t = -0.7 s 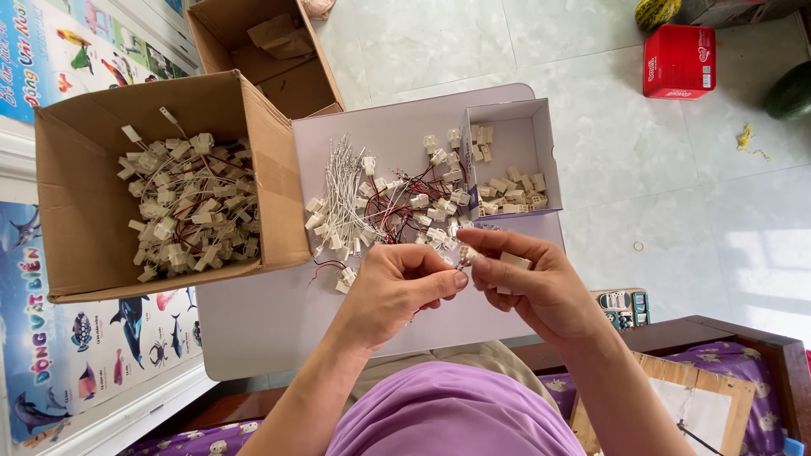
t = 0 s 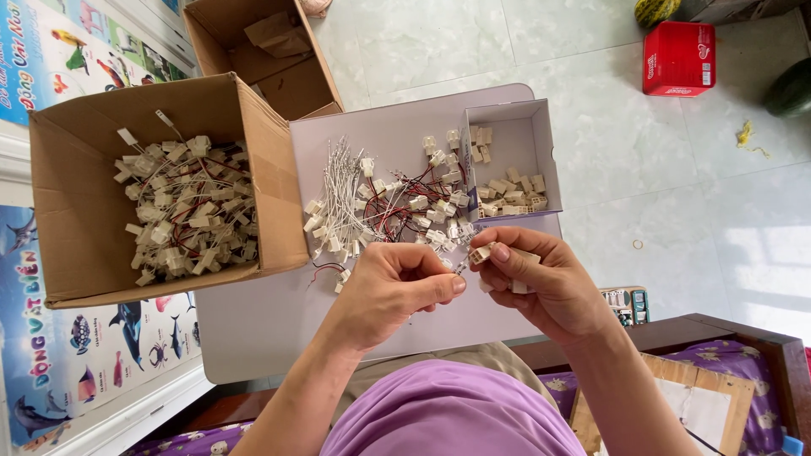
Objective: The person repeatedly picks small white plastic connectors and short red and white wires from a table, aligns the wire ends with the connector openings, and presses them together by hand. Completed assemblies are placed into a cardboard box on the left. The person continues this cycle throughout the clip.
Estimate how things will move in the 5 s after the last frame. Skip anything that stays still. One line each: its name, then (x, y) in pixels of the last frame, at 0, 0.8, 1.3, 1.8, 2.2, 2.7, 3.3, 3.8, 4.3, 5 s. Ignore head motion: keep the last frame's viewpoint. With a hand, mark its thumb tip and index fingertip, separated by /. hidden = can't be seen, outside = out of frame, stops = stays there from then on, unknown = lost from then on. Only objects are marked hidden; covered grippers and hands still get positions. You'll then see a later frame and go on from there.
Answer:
white plastic connector housing: (480, 255) (466, 248) (544, 238) (538, 263) (486, 250) (478, 243) (467, 247) (439, 263) (373, 289) (381, 301)
red and black wire with plug: (459, 269) (457, 255) (503, 247) (512, 274) (473, 262) (451, 255) (434, 272) (422, 285) (374, 318) (399, 331)
white wire with plug: hidden hidden hidden hidden hidden hidden hidden (328, 240) (361, 263) (365, 258)
small clear plastic clip: hidden hidden hidden (484, 224) (484, 234) (475, 234) (466, 241) hidden hidden hidden
left hand: (461, 285)/(452, 293) (454, 261)/(459, 272) (474, 238)/(471, 250) (484, 240)/(480, 237) (483, 233)/(484, 229) (470, 256)/(471, 236) (462, 259)/(463, 242) (327, 251)/(321, 251) (345, 241)/(362, 245) (355, 223)/(364, 221)
right hand: (502, 247)/(478, 242) (480, 246)/(460, 234) (559, 233)/(542, 224) (546, 249)/(533, 255) (492, 239)/(483, 251) (493, 229)/(494, 233) (476, 235)/(481, 242) (444, 242)/(437, 264) (373, 282)/(374, 298) (382, 310)/(396, 320)

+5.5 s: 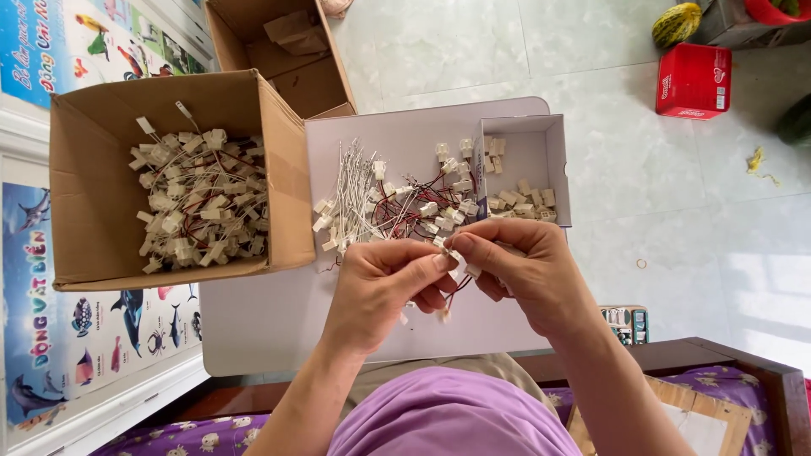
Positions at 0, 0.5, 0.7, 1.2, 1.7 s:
white plastic connector housing: (455, 258) (454, 266) (456, 267) (455, 268) (477, 267)
red and black wire with plug: (454, 294) (453, 291) (457, 291) (454, 289) (463, 278)
white wire with plug: (408, 304) (421, 311) (443, 266) (436, 302) (460, 273)
left hand: (435, 256)/(449, 256) (440, 264)/(450, 274) (439, 265)/(452, 271) (444, 267)/(454, 277) (449, 289)/(451, 306)
right hand: (468, 237)/(454, 242) (463, 246)/(449, 250) (466, 250)/(450, 255) (465, 249)/(453, 256) (485, 237)/(469, 257)

